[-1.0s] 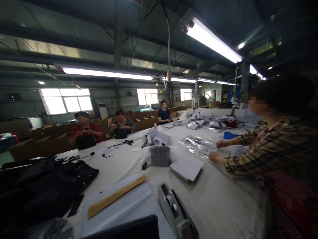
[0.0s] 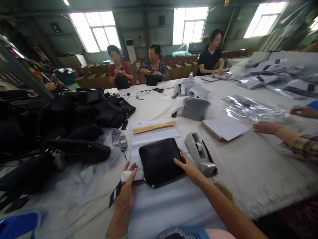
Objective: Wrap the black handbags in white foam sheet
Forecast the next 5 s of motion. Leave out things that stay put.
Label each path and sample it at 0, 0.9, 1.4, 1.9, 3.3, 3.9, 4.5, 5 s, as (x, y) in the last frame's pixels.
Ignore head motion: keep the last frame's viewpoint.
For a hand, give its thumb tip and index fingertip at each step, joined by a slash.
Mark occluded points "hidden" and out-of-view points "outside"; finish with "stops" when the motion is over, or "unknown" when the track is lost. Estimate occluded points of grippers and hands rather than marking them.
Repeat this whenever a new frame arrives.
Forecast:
white foam sheet: (166, 202) (166, 202) (166, 202) (172, 192) (166, 190) (164, 155) (162, 155) (160, 156)
left hand: (135, 169)/(129, 162) (164, 174)/(161, 159) (162, 174)/(161, 160) (159, 174)/(161, 159) (150, 147)/(154, 133) (153, 171)/(158, 167) (138, 172)/(146, 162) (146, 176)/(150, 165)
right hand: (176, 157)/(179, 147) (215, 175)/(215, 166) (220, 196)/(218, 191) (168, 137)/(168, 138) (174, 152)/(167, 152) (175, 163)/(165, 162) (177, 167)/(168, 165) (177, 168)/(168, 167)

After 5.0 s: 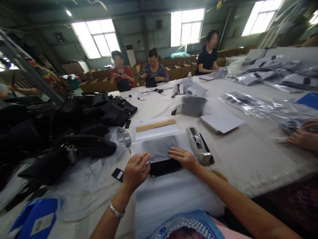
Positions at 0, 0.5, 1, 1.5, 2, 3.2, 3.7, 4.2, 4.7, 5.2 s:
black handbag with wrapped strap: (161, 157) (163, 154) (164, 157) (164, 159) (163, 159) (163, 160) (163, 161) (165, 163) stops
white foam sheet: (161, 149) (171, 188) (168, 191) (168, 191) (168, 192) (168, 193) (170, 189) (164, 162) (165, 158) (163, 156)
left hand: (150, 163)/(153, 154) (164, 170)/(165, 158) (165, 171)/(165, 159) (165, 170)/(164, 157) (164, 170)/(164, 157) (163, 169)/(163, 156) (163, 165)/(162, 155) (159, 162)/(158, 161) (156, 152)/(156, 152) (154, 147)/(155, 142)
right hand: (176, 157)/(168, 156) (188, 183)/(182, 178) (188, 205)/(188, 201) (188, 207)/(187, 203) (186, 217)/(185, 213) (185, 206)/(184, 208) (177, 181)/(179, 183) (169, 151)/(171, 152) (170, 148)/(171, 147) (169, 146)/(169, 141)

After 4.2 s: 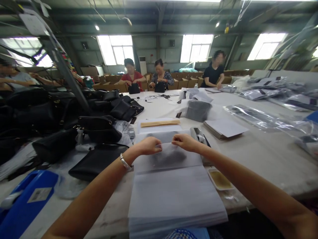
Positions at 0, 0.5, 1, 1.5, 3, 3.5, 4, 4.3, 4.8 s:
left hand: (162, 150)/(161, 150) (160, 142)/(160, 143) (158, 138)/(160, 134) (166, 149)/(170, 145) (165, 149)/(168, 142) stops
right hand: (173, 142)/(174, 144) (173, 141)/(174, 140) (172, 140)/(172, 135) (177, 134)/(177, 129) (214, 159)/(213, 163) (213, 147)/(208, 148) (174, 137)/(178, 135) (173, 136)/(175, 131) (202, 136)/(203, 135)

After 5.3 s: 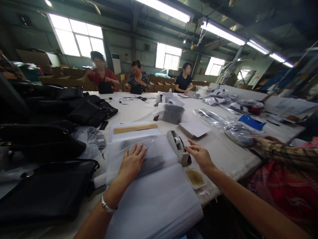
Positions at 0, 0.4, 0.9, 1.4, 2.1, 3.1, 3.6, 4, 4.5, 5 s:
left hand: (143, 157)/(147, 149) (143, 157)/(147, 149) (143, 155)/(145, 144) (129, 145)/(133, 136) (127, 145)/(126, 135) stops
right hand: (185, 147)/(185, 148) (189, 160)/(188, 163) (199, 156)/(195, 157) (151, 147)/(153, 147) (134, 141)/(137, 139) (128, 141)/(138, 162) unknown

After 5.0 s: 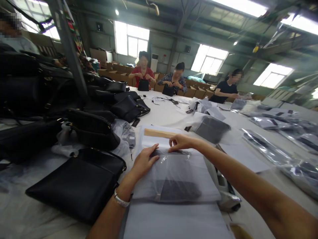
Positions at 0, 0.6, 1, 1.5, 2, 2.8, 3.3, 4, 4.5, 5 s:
black handbag with tag: (211, 129) (211, 129) (211, 129) (211, 129) (211, 129) (211, 129) (223, 111) hidden hidden hidden
white foam sheet: (212, 128) (212, 128) (212, 128) (212, 128) (212, 128) (212, 128) (224, 111) hidden hidden hidden
black handbag with wrapped strap: (175, 179) (189, 176) (205, 170) (187, 137) (216, 128) (208, 126) (213, 116) (221, 115) stops
white foam sheet: (175, 177) (201, 174) (223, 169) (196, 134) (222, 125) (213, 124) (215, 116) (228, 113) stops
black leather handbag: (79, 185) (79, 185) (79, 185) (79, 185) (79, 185) (79, 185) (79, 185) (79, 185) (87, 183) (91, 189)
left hand: (158, 156)/(158, 144) (182, 164)/(182, 152) (169, 157)/(170, 143) (162, 142)/(155, 135) (199, 125)/(196, 116) unknown
right hand: (169, 151)/(172, 146) (187, 208)/(180, 178) (189, 183)/(182, 161) (191, 142)/(188, 134) (219, 130)/(218, 128) (202, 128)/(199, 135) (199, 118)/(201, 119) (208, 151)/(200, 143) (163, 207)/(149, 197) unknown

